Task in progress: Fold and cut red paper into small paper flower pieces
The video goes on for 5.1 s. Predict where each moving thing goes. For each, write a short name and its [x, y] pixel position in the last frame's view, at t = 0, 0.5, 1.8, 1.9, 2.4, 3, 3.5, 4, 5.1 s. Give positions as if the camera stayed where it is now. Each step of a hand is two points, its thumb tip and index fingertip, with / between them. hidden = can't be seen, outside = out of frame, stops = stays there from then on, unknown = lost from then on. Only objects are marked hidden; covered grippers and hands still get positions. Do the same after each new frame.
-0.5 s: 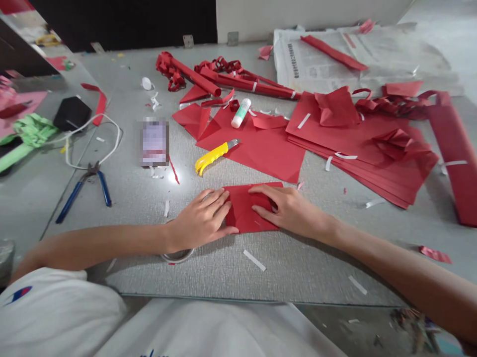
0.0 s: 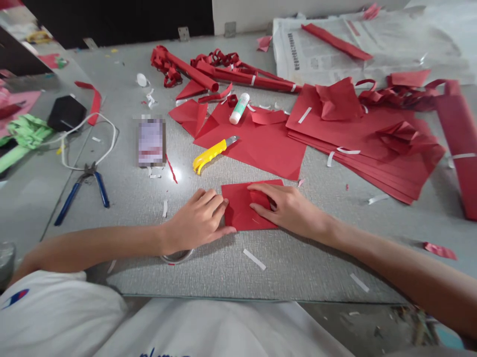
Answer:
creased red paper sheet: [227, 206] [229, 205] [257, 209] [257, 209] [257, 208] [263, 201] [254, 201] [242, 205] [240, 205]
flat red paper square: [252, 205] [252, 204] [252, 208] [252, 208] [251, 207] [256, 205] [249, 203] [245, 205] [242, 206]
yellow utility knife: [212, 155] [212, 155] [212, 155] [212, 155] [212, 155] [212, 163] [269, 167] [266, 176] [265, 177]
left hand: [237, 229]/[227, 207] [238, 230]/[231, 202] [246, 235]/[256, 193] [246, 234]/[256, 193] [244, 232]/[261, 204] [243, 231]/[259, 202] [245, 233]/[253, 200] [233, 215]/[220, 166] [229, 228]/[228, 194]
right hand: [249, 202]/[240, 190] [247, 201]/[241, 189] [254, 204]/[247, 190] [255, 204]/[247, 190] [256, 202]/[248, 190] [199, 150]/[208, 154] [258, 186]/[252, 182] [250, 201]/[246, 187] [247, 206]/[245, 185]

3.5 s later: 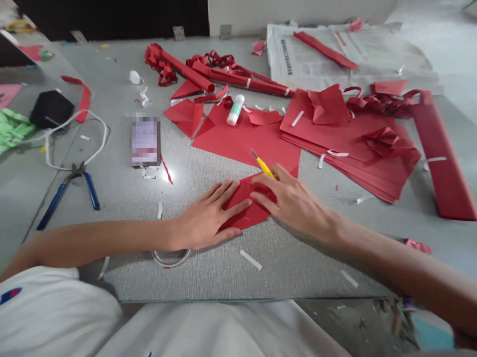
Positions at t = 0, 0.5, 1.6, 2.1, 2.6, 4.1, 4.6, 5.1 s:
creased red paper sheet: [250, 201] [238, 206] [236, 206] [240, 204] [244, 204] [248, 201] stops
yellow utility knife: [265, 169] [261, 177] [260, 178] [260, 177] [261, 177] [260, 193] stops
left hand: [241, 234]/[249, 201] [230, 216]/[216, 167] [225, 229]/[224, 195] [233, 231]/[231, 195] [232, 234]/[241, 197] [231, 235]/[241, 196] [231, 232]/[241, 196] [232, 233]/[246, 189]
right hand: [254, 187]/[248, 183] [246, 202]/[242, 188] [243, 207]/[241, 186] [242, 208]/[242, 186] [241, 209]/[241, 186] [267, 205]/[253, 181] [273, 210]/[251, 182] [276, 215]/[252, 179]

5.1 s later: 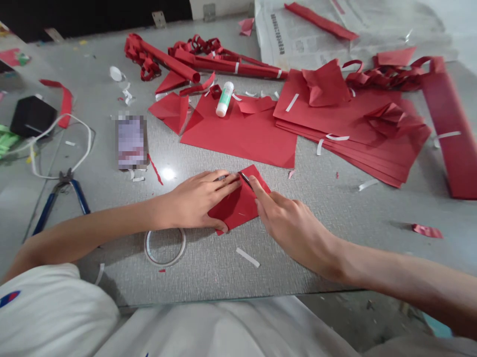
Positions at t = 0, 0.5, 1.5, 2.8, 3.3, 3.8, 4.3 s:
flat red paper square: [233, 203] [233, 203] [233, 204] [232, 202] [233, 202] [225, 202] [202, 204]
yellow utility knife: [254, 188] [266, 195] [276, 210] [294, 233] [300, 239] [313, 197] [327, 182]
left hand: [229, 230]/[240, 183] [229, 230]/[240, 182] [227, 229]/[240, 183] [227, 229]/[239, 182] [227, 226]/[240, 182] [221, 221]/[238, 189] [206, 182]/[208, 183]
right hand: [272, 208]/[245, 173] [280, 217]/[242, 182] [289, 230]/[250, 190] [310, 255]/[270, 215] [313, 257]/[275, 218] [319, 215]/[303, 178] [273, 175]/[263, 171]

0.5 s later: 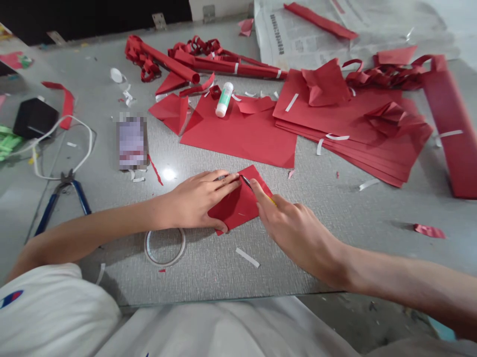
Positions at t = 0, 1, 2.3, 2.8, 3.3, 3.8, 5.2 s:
creased red paper sheet: [244, 196] [247, 196] [248, 196] [247, 195] [243, 196] [239, 198] [228, 213]
flat red paper square: [233, 203] [233, 204] [232, 203] [233, 203] [225, 204] [202, 206] [190, 203]
yellow utility knife: [265, 195] [275, 210] [293, 233] [299, 238] [311, 196] [325, 181] [312, 192]
small red paper offcut: hidden hidden hidden hidden hidden [261, 188] [264, 200]
left hand: [228, 230]/[240, 183] [227, 230]/[240, 183] [227, 229]/[239, 182] [227, 226]/[240, 182] [220, 221]/[238, 189] [206, 182]/[208, 183] [238, 182]/[226, 196]
right hand: [280, 217]/[241, 182] [289, 230]/[250, 190] [310, 255]/[269, 215] [313, 257]/[275, 218] [318, 215]/[302, 178] [273, 175]/[263, 171] [233, 172]/[230, 180]

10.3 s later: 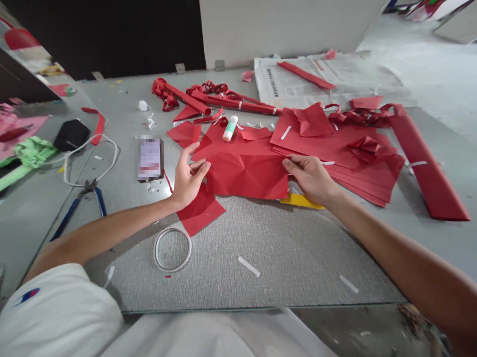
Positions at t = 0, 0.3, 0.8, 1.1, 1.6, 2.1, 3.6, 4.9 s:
creased red paper sheet: [247, 177] [245, 158] [234, 198] [233, 207] [238, 194] [232, 195] [236, 208] [251, 213]
yellow utility knife: [301, 200] [301, 200] [301, 200] [301, 200] [301, 200] [293, 199] [297, 190] [291, 184]
small red paper offcut: [273, 192] [273, 192] [273, 192] [273, 192] [265, 185] [265, 171] stops
left hand: [213, 161]/[201, 146] [206, 162]/[202, 153] [237, 213]/[240, 188] [212, 217]/[245, 175] [225, 202]/[242, 200] [232, 218]/[247, 202] [229, 187]/[219, 193] [246, 207]/[239, 200]
right hand: [273, 159]/[280, 172] [271, 164]/[278, 163] [249, 219]/[248, 177] [247, 210]/[244, 199] [245, 194]/[252, 188] [292, 201]/[295, 207] [256, 203]/[256, 199] [259, 178]/[268, 196]

